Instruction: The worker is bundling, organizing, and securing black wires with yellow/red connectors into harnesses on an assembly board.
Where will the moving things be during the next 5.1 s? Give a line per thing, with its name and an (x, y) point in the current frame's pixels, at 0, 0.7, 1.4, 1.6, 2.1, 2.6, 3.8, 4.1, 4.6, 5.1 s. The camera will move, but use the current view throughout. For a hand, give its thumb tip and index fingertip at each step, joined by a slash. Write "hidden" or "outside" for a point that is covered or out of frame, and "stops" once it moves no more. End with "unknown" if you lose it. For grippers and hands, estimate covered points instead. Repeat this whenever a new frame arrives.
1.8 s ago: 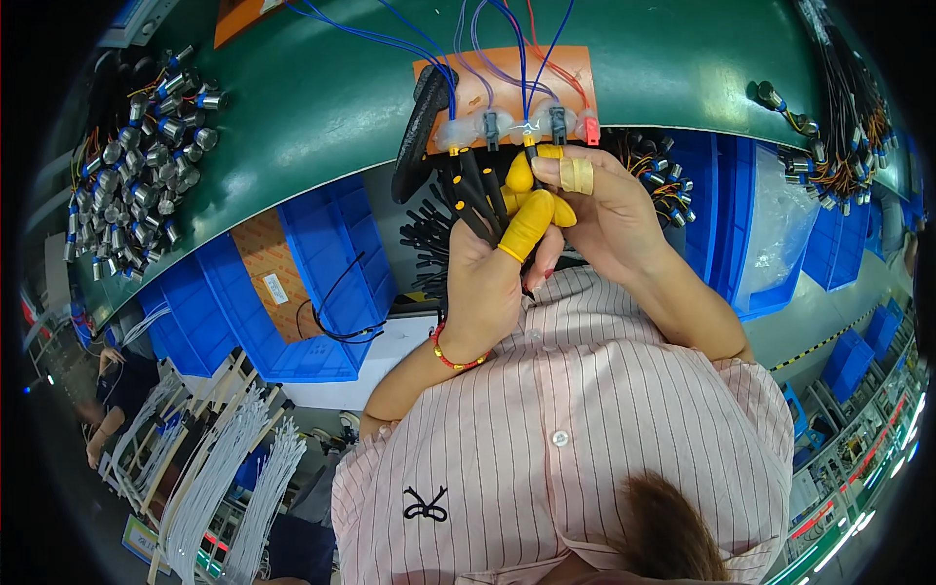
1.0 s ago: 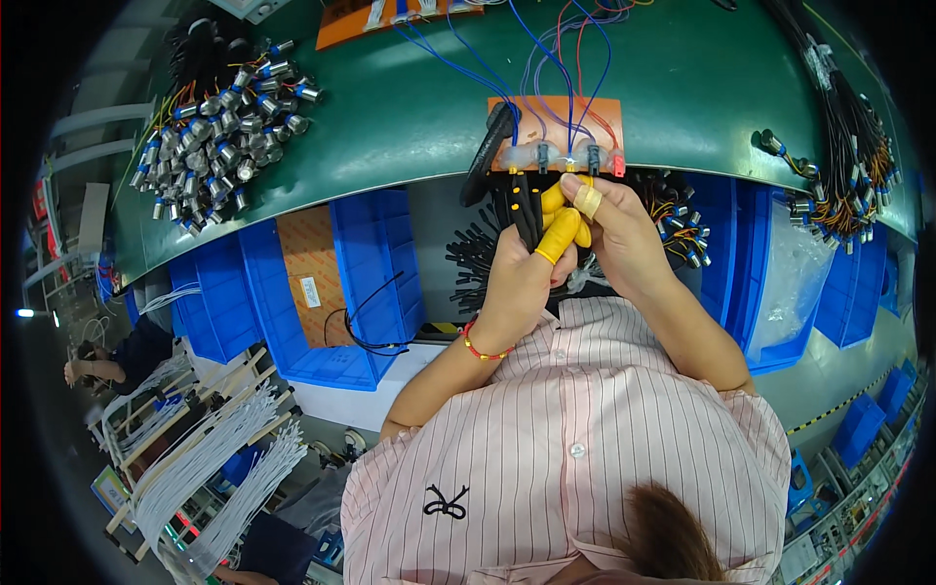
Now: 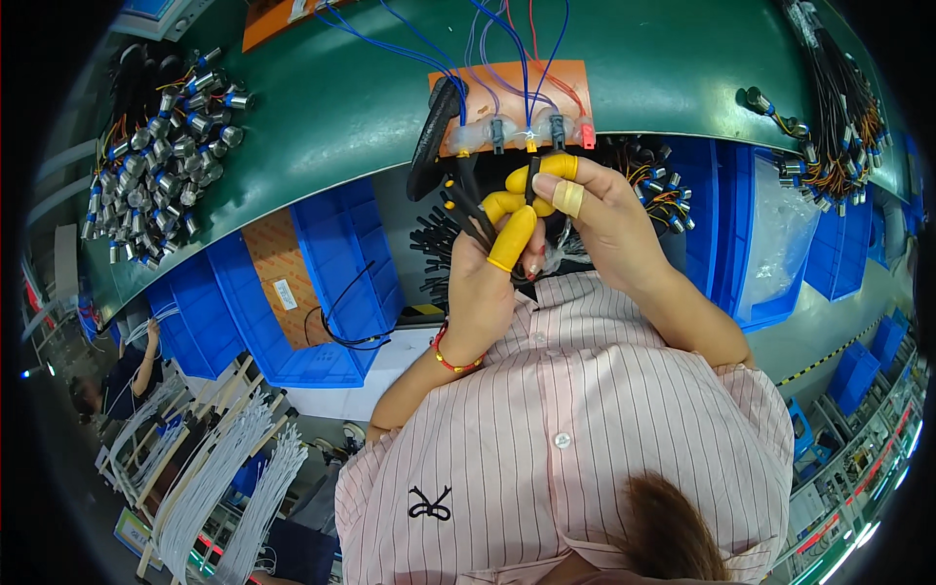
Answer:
tied bundle of black cables with metal switches: (529, 252) (527, 250) (525, 247) (527, 252) (528, 245) (554, 248) (564, 236) (520, 237) (538, 249) (546, 241)
left hand: (525, 220)/(540, 203) (523, 210)/(549, 206) (531, 204)/(556, 206) (531, 195)/(555, 208) (531, 202)/(545, 224) (504, 255)/(526, 254) (446, 209)/(507, 208) (487, 217)/(516, 226) (512, 221)/(541, 210) (521, 213)/(542, 199)
right hand: (544, 184)/(520, 193) (539, 174)/(522, 189) (544, 162)/(529, 176) (545, 156)/(528, 171) (535, 158)/(515, 176) (588, 162)/(569, 161) (674, 301)/(614, 308) (603, 207)/(558, 209) (543, 186)/(524, 201) (543, 175)/(528, 188)

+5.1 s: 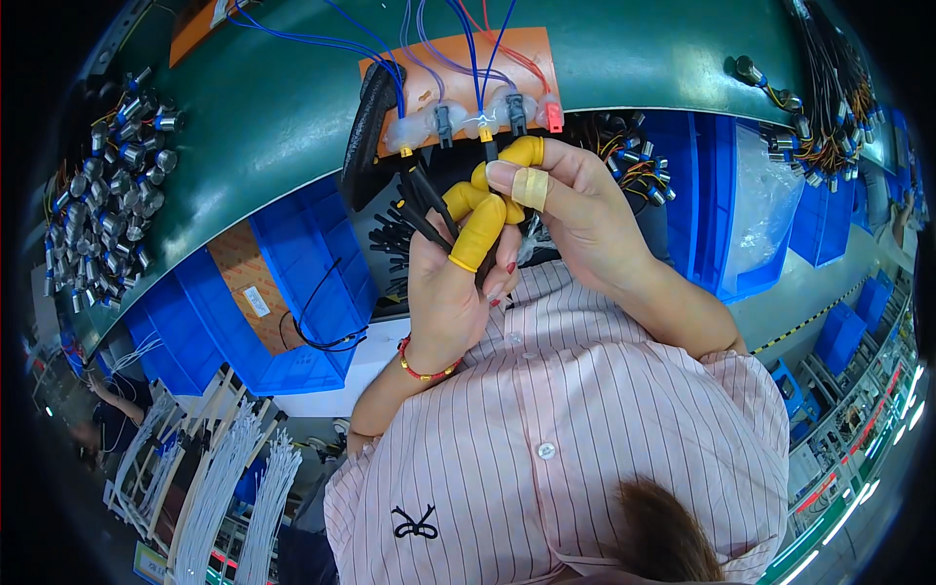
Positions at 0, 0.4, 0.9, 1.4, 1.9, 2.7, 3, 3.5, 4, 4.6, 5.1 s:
left hand: (481, 212)/(504, 192) (479, 208)/(505, 183) (484, 199)/(513, 185) (483, 193)/(507, 194) (444, 219)/(481, 193) (492, 214)/(511, 200) (496, 210)/(510, 194) (494, 189)/(516, 187) (507, 252)/(525, 234) (499, 232)/(501, 216) (510, 225)/(497, 188)
right hand: (503, 168)/(487, 182) (500, 168)/(482, 178) (507, 155)/(479, 162) (482, 147)/(464, 175) (586, 161)/(554, 152) (500, 170)/(469, 185) (509, 166)/(475, 189) (503, 149)/(468, 173) (555, 177)/(528, 197) (502, 218)/(483, 201) (493, 189)/(485, 200)

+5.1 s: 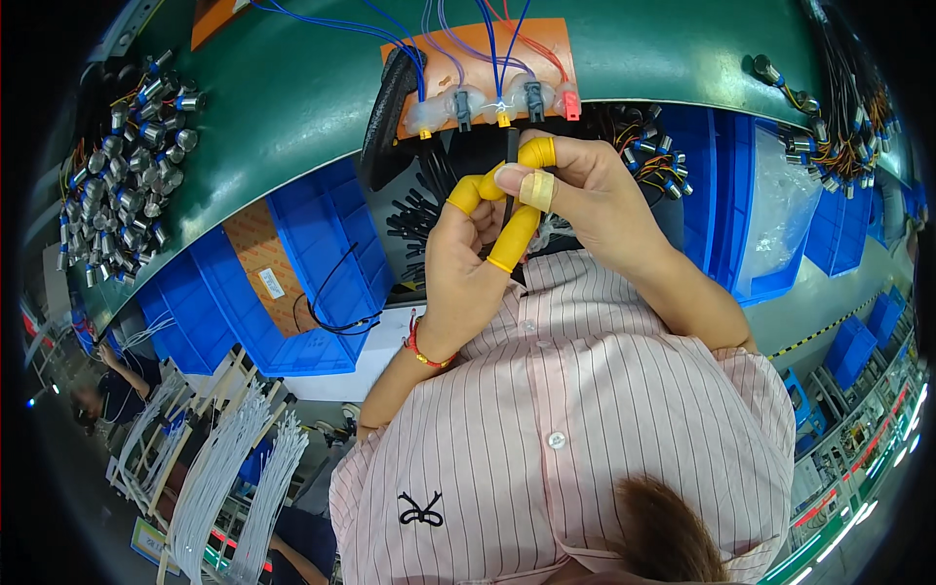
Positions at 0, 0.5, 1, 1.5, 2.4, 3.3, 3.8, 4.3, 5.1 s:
tied bundle of black cables with metal switches: (532, 231) (531, 226) (526, 227) (536, 252) (513, 306) (439, 397) (195, 507) hidden hidden
tied bundle of black cables with metal switches: (831, 88) (831, 88) (831, 88) (831, 88) (831, 88) (831, 88) (831, 88) outside (801, 25)
left hand: (526, 212)/(514, 176) (518, 212)/(522, 196) (519, 194)/(528, 176) (522, 202)/(533, 198) (545, 329)/(545, 295) (555, 381)/(557, 356) (256, 579)/(273, 526) unknown
right hand: (509, 175)/(502, 187) (500, 171)/(511, 196) (504, 159)/(509, 185) (498, 131)/(497, 176) (523, 315)/(548, 261) (376, 296)/(365, 290) outside unknown

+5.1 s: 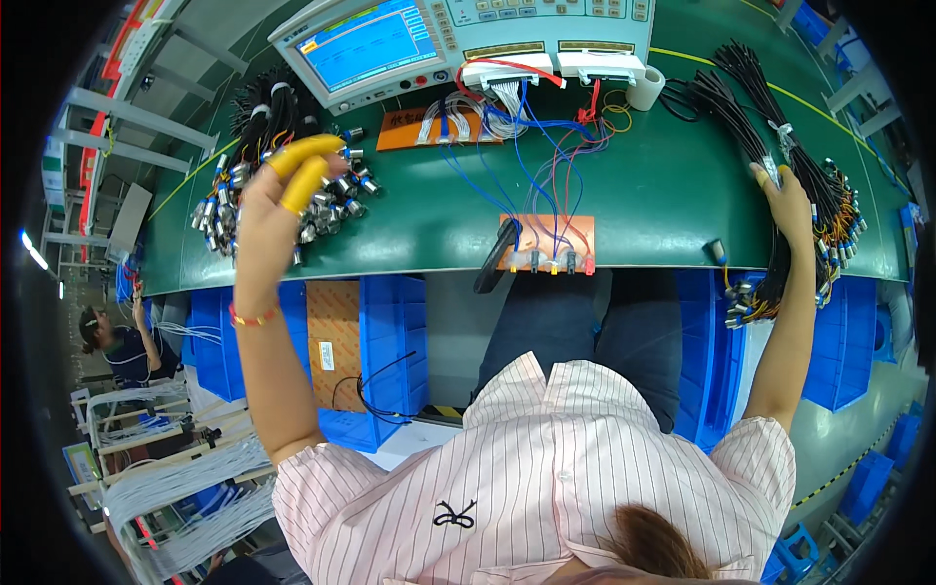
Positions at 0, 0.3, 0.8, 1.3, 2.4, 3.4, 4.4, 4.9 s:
tied bundle of black cables with metal switches: (768, 183) (764, 277) (551, 383) (533, 376) stops
left hand: (325, 170)/(338, 148) (557, 379)/(576, 335) (498, 325)/(532, 308) (520, 337)/(533, 332) (508, 340)/(510, 330) (518, 352)/(518, 329) (523, 360)/(523, 343) (527, 355)/(523, 332)
right hand: (758, 170)/(778, 185) (749, 285)/(754, 269) (552, 407)/(556, 361) (529, 301)/(534, 285) (548, 296)/(547, 296) (553, 279)/(551, 297) (550, 298)/(535, 317) (546, 291)/(544, 304)

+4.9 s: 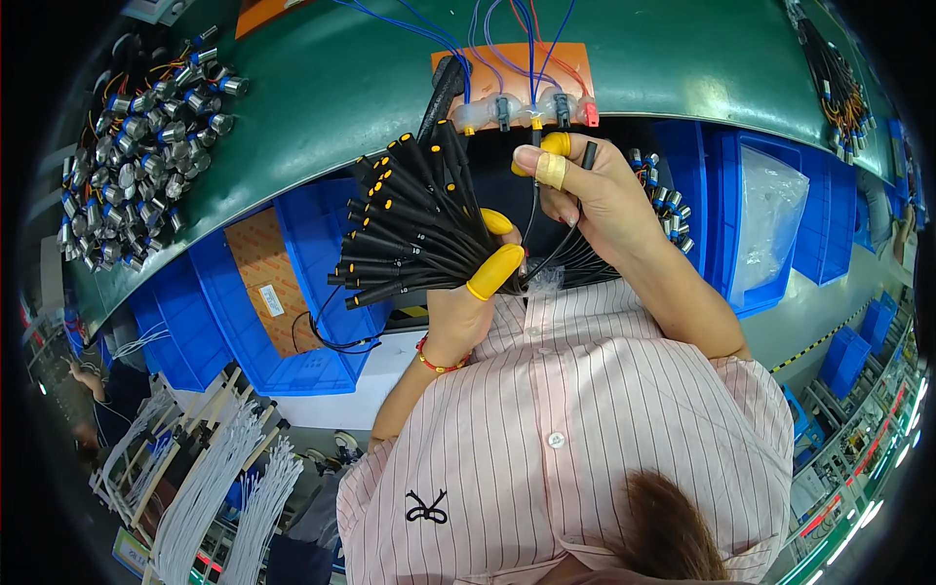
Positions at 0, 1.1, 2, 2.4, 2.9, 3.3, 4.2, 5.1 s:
left hand: (511, 254)/(499, 220) (486, 239)/(493, 222) (487, 252)/(486, 224) (479, 243)/(477, 227) (479, 239)/(484, 227) (468, 229)/(471, 213) (503, 235)/(505, 222) (513, 241)/(511, 218)
right hand: (529, 156)/(524, 175) (532, 123)/(533, 182) (549, 151)/(527, 182) (550, 149)/(529, 170) (557, 142)/(540, 166) (549, 125)/(523, 152) (525, 189)/(514, 198) (547, 151)/(531, 178)

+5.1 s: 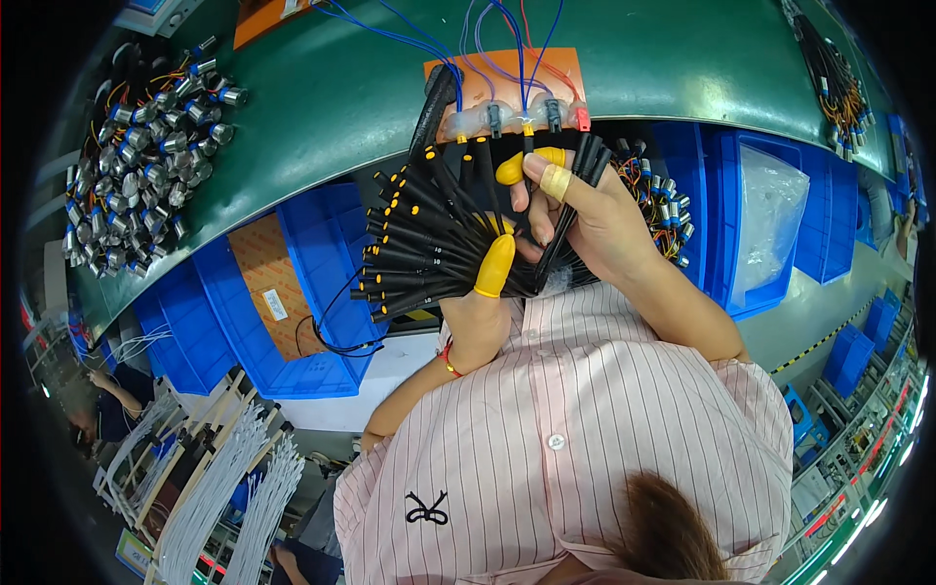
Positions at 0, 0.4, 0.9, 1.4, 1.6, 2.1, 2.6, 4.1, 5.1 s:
left hand: (509, 245)/(507, 222) (518, 247)/(511, 219) (509, 237)/(506, 212) (518, 259)/(511, 234) (516, 263)/(519, 238) (517, 253)/(510, 230) (536, 247)/(523, 219) (512, 242)/(505, 215) (502, 248)/(492, 220)
right hand: (541, 156)/(525, 183) (551, 148)/(541, 177) (547, 133)/(524, 154) (558, 191)/(539, 225) (545, 180)/(521, 182) (545, 155)/(535, 171) (552, 148)/(540, 153) (541, 166)/(520, 179) (543, 159)/(529, 169)

